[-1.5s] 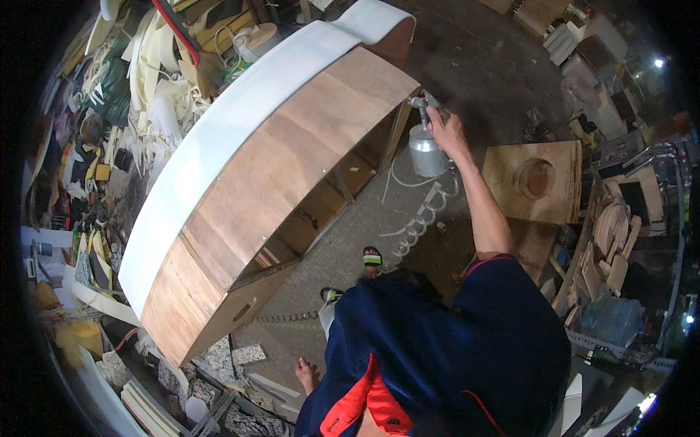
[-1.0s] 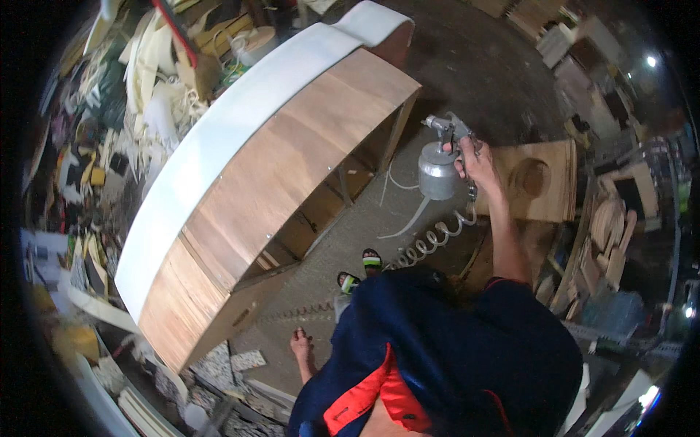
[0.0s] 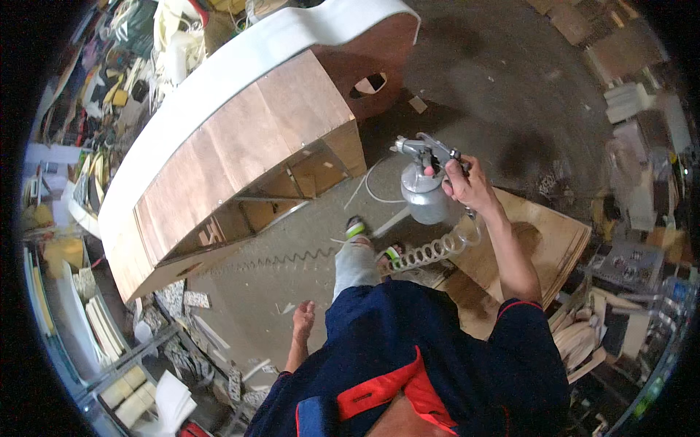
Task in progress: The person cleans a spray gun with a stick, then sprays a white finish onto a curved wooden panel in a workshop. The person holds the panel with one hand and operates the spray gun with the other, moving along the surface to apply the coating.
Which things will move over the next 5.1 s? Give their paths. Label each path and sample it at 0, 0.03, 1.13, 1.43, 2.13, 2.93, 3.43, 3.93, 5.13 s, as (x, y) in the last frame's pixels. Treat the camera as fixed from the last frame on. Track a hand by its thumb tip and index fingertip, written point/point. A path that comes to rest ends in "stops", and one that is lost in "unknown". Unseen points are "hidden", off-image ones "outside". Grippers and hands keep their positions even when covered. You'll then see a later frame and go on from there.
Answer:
metal spray gun with canister: (427, 180) (427, 174) (446, 84) (438, 94) (387, 65) (388, 78) (393, 101) (394, 109) (408, 140)
coiled air hose: (431, 251) (435, 244) (492, 106) (490, 126) (460, 90) (458, 104) (460, 128) (460, 139) (470, 156)
left hand: (308, 303)/(307, 303) (310, 303)/(309, 303) (477, 262)/(477, 268) (463, 237)/(462, 241) (496, 182)/(478, 202) (495, 183)/(477, 203) (499, 184)/(481, 204) stops
right hand: (442, 161)/(436, 178) (443, 153)/(437, 170) (451, 78)/(437, 78) (443, 80)/(438, 93) (389, 29)/(378, 56) (386, 42)/(380, 66) (390, 72)/(388, 90) (388, 93)/(390, 102) (408, 128)/(411, 136)

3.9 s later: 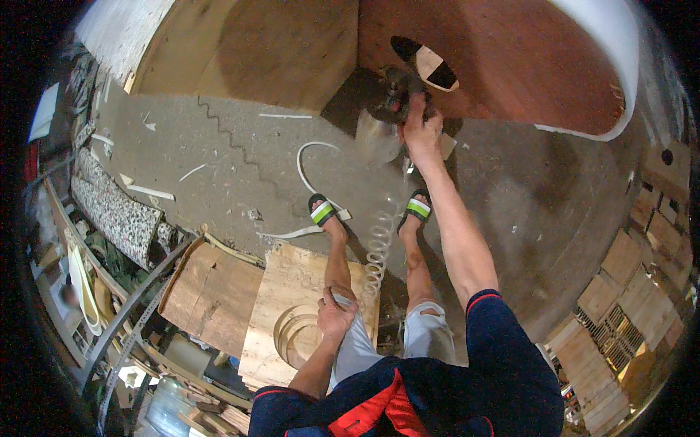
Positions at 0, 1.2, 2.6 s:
metal spray gun with canister: (388, 115) (346, 159) (329, 220)
coiled air hose: (378, 249) (360, 270) (343, 370)
right hand: (413, 93)/(402, 102) (364, 152)/(358, 159) (430, 284)/(379, 198)

